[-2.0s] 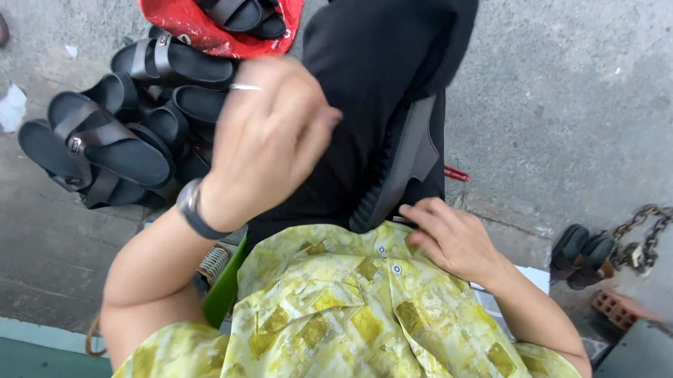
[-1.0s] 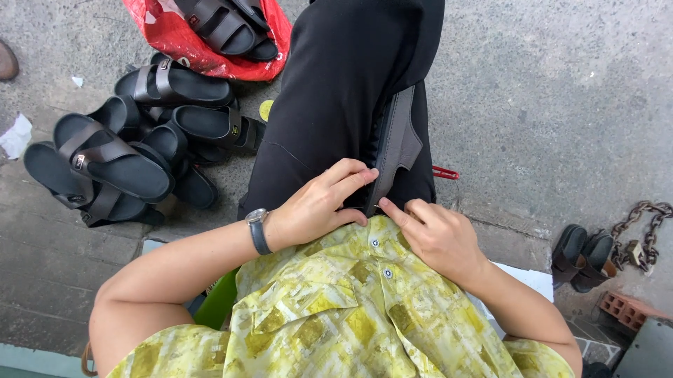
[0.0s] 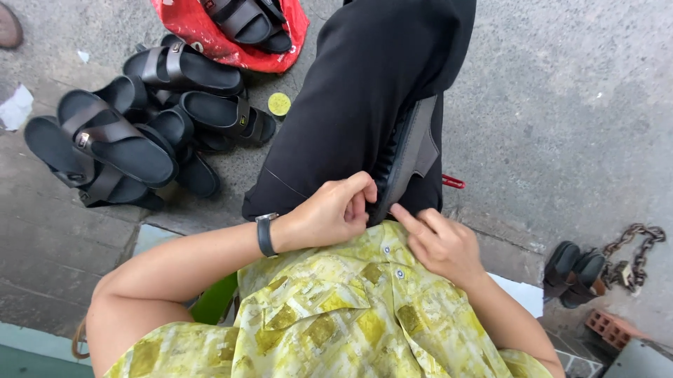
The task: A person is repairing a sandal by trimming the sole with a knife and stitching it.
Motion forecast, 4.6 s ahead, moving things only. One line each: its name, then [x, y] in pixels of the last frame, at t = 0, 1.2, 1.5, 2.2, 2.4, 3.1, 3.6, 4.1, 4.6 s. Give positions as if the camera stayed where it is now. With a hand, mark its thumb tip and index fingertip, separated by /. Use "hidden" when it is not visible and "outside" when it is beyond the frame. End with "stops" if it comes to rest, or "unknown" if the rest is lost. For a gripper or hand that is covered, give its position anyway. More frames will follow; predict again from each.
grey-brown sandal with black sole: [411, 154] [411, 154] [409, 154] [409, 154] [409, 156] [408, 157] [410, 154] [428, 139] [418, 148]
wooden-handled stitching awl: hidden hidden hidden [380, 208] [384, 210] hidden hidden [429, 228] [423, 210]
thin stitching thread: [294, 191] [294, 190] [292, 192] [289, 190] [287, 191] [302, 190] [416, 211] [417, 151] [371, 158]
left hand: [366, 219]/[372, 200] [367, 214]/[370, 192] [365, 214]/[367, 190] [366, 213]/[367, 188] [361, 210]/[361, 184] [386, 229]/[386, 224] [377, 230]/[377, 208] [414, 152]/[429, 169] [387, 202]/[405, 171]
right hand: [412, 227]/[398, 208] [404, 227]/[393, 208] [419, 228]/[395, 207] [395, 220]/[390, 204] [389, 221]/[393, 206] [423, 244]/[407, 231] [573, 187]/[572, 178] [407, 228]/[401, 222] [424, 216]/[400, 196]

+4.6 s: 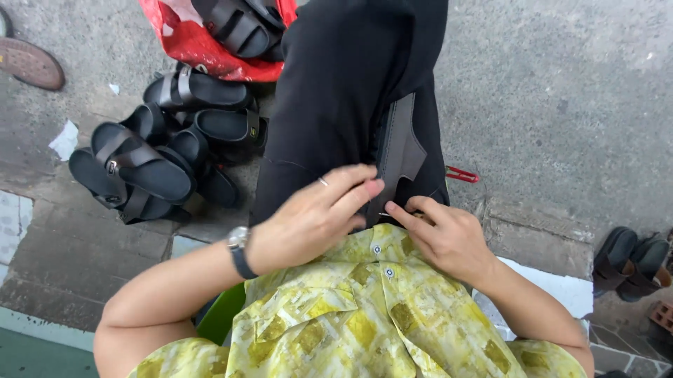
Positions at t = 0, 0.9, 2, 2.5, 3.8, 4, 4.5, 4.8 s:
wooden-handled stitching awl: [412, 217] [379, 211] [395, 219] [400, 221] [599, 164] [419, 214] [402, 208] [449, 239]
thin stitching thread: [344, 172] [292, 182] [286, 202] [292, 203] [394, 171] [381, 178] [399, 166] [399, 159]
left hand: [366, 215]/[378, 184] [374, 228]/[374, 186] [371, 239]/[367, 239] [372, 236]/[362, 239] [374, 161]/[391, 185] [364, 173]/[380, 197] [379, 154]/[393, 178] [383, 155]/[400, 175]
right hand: [415, 223]/[387, 204] [397, 224]/[387, 209] [411, 228]/[403, 218] [414, 223]/[404, 214] [586, 136]/[620, 108] [399, 221]/[406, 180] [406, 206]/[402, 200] [431, 225]/[413, 218]

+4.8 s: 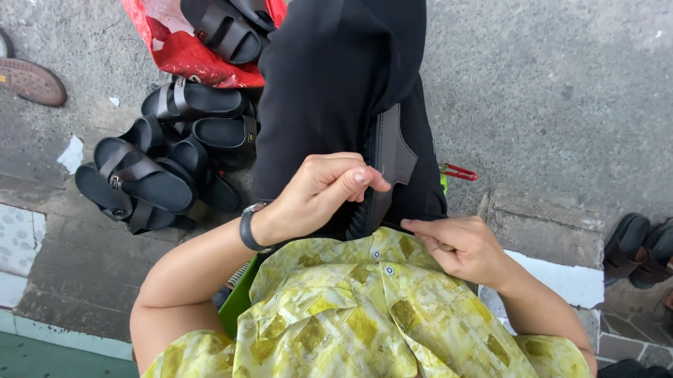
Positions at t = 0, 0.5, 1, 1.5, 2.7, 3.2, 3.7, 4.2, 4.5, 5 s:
wooden-handled stitching awl: [442, 246] [427, 220] [410, 217] [393, 214] [403, 231] [410, 234] [417, 237] [425, 240] [420, 227] [412, 209]
thin stitching thread: [383, 172] [327, 194] [282, 176] [280, 179] [277, 212] [282, 212] [399, 212] [382, 174] [337, 177] [278, 181]
left hand: [365, 170]/[385, 188] [265, 130]/[288, 118] [366, 233]/[361, 181] [371, 226]/[369, 178] [375, 227]/[372, 229] [369, 237]/[360, 242] [370, 245]/[368, 228] [361, 185]/[387, 198] [382, 127]/[377, 167] [364, 221]/[361, 178]
right hand: [424, 231]/[405, 226] [416, 225]/[398, 213] [410, 224]/[380, 206] [399, 225]/[379, 204] [417, 236]/[398, 227] [458, 217]/[455, 207] [578, 180]/[543, 201] [406, 237]/[394, 226] [396, 224]/[385, 206] [409, 215]/[380, 199]

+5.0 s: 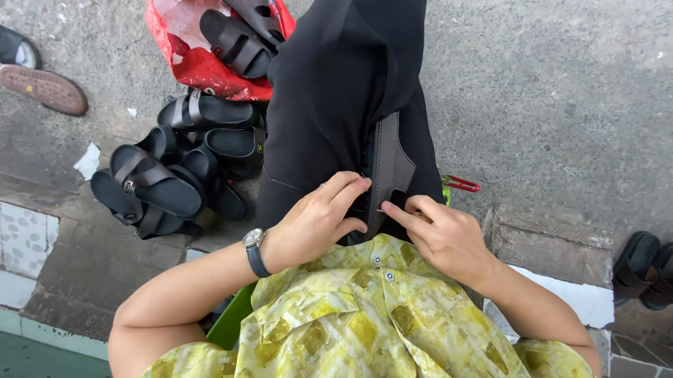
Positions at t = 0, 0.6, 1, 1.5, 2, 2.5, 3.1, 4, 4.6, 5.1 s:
wooden-handled stitching awl: [414, 214] [404, 215] [387, 213] [400, 221] [415, 229] [430, 237] [417, 207] [388, 205] [442, 201] [502, 196]
thin stitching thread: [286, 185] [284, 185] [270, 201] [285, 207] [404, 214] [396, 164] [286, 171] [265, 202] [286, 201] [285, 201]
left hand: [367, 225]/[365, 183] [372, 220]/[370, 179] [362, 241]/[363, 234] [383, 222]/[392, 198] [375, 235]/[364, 231] [380, 168]/[398, 187] [361, 216]/[376, 179] [358, 217]/[365, 217] [381, 209]/[394, 202] [371, 223]/[365, 228]
right hand: [411, 221]/[383, 204] [411, 224]/[388, 206] [385, 221]/[384, 203] [441, 238]/[415, 216] [567, 231]/[579, 203] [407, 233]/[396, 221] [414, 212]/[387, 197] [389, 213]/[388, 196] [443, 230]/[414, 212] [485, 201]/[477, 194]

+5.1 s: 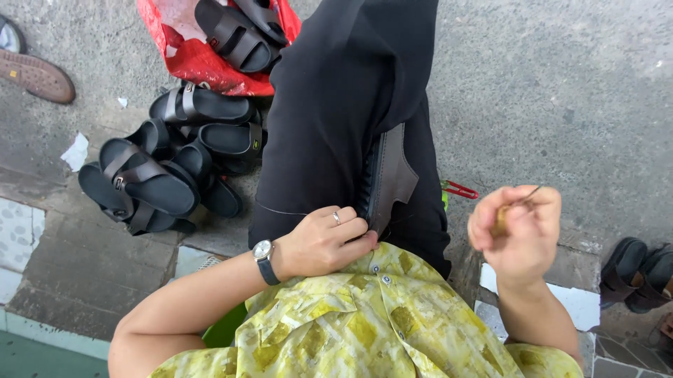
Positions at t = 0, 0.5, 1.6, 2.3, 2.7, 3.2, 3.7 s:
wooden-handled stitching awl: [507, 215] [523, 227] [410, 213] [418, 217] [391, 206] hidden hidden
thin stitching thread: [286, 212] [407, 215] [287, 185] [292, 189] [274, 199] [278, 212] [273, 217]
left hand: [374, 239]/[367, 242] [374, 241]/[359, 222] [373, 226]/[381, 186] [372, 227]/[371, 180] [371, 231]/[351, 228] [365, 211]/[370, 190] [372, 227]/[369, 191]
right hand: [489, 220]/[481, 212] [465, 231]/[465, 208] [416, 219]/[392, 202] [418, 224]/[394, 204] [395, 219]/[394, 205] [404, 223]/[395, 205] [456, 221]/[415, 198]

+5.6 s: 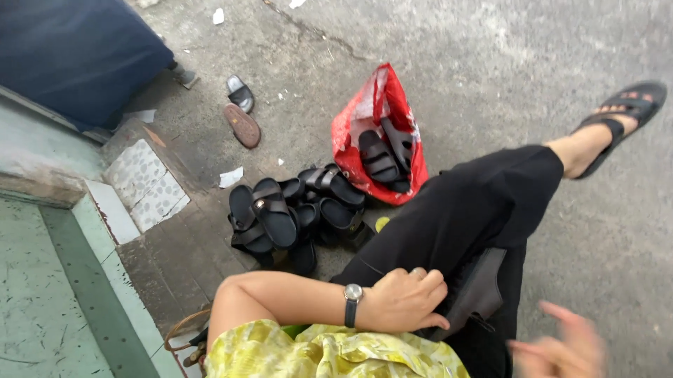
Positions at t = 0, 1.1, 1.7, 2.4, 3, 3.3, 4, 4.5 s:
grey-brown sandal with black sole: [473, 294] [473, 284] [471, 287] [478, 284] [480, 281] [480, 279] [471, 285] [468, 296]
wooden-handled stitching awl: hidden [487, 321] [499, 320] [472, 306] [481, 320] [486, 328] [501, 335] [503, 334]
thin stitching thread: hidden [425, 219] [401, 245] [385, 251] [383, 260] [389, 261] [385, 258] hidden
left hand: [448, 328]/[433, 294] [451, 258]/[478, 246] [444, 308]/[457, 273] [443, 313]/[443, 309] [461, 306]/[469, 285] [471, 303]/[466, 309] [452, 306]/[433, 295] [505, 217]/[494, 242]
right hand: [490, 338]/[524, 366] [493, 330]/[484, 301] [492, 328]/[473, 295] [472, 318]/[475, 307] [504, 331]/[489, 303] [493, 336]/[489, 323] [481, 330]/[495, 295] [478, 322]/[473, 305]

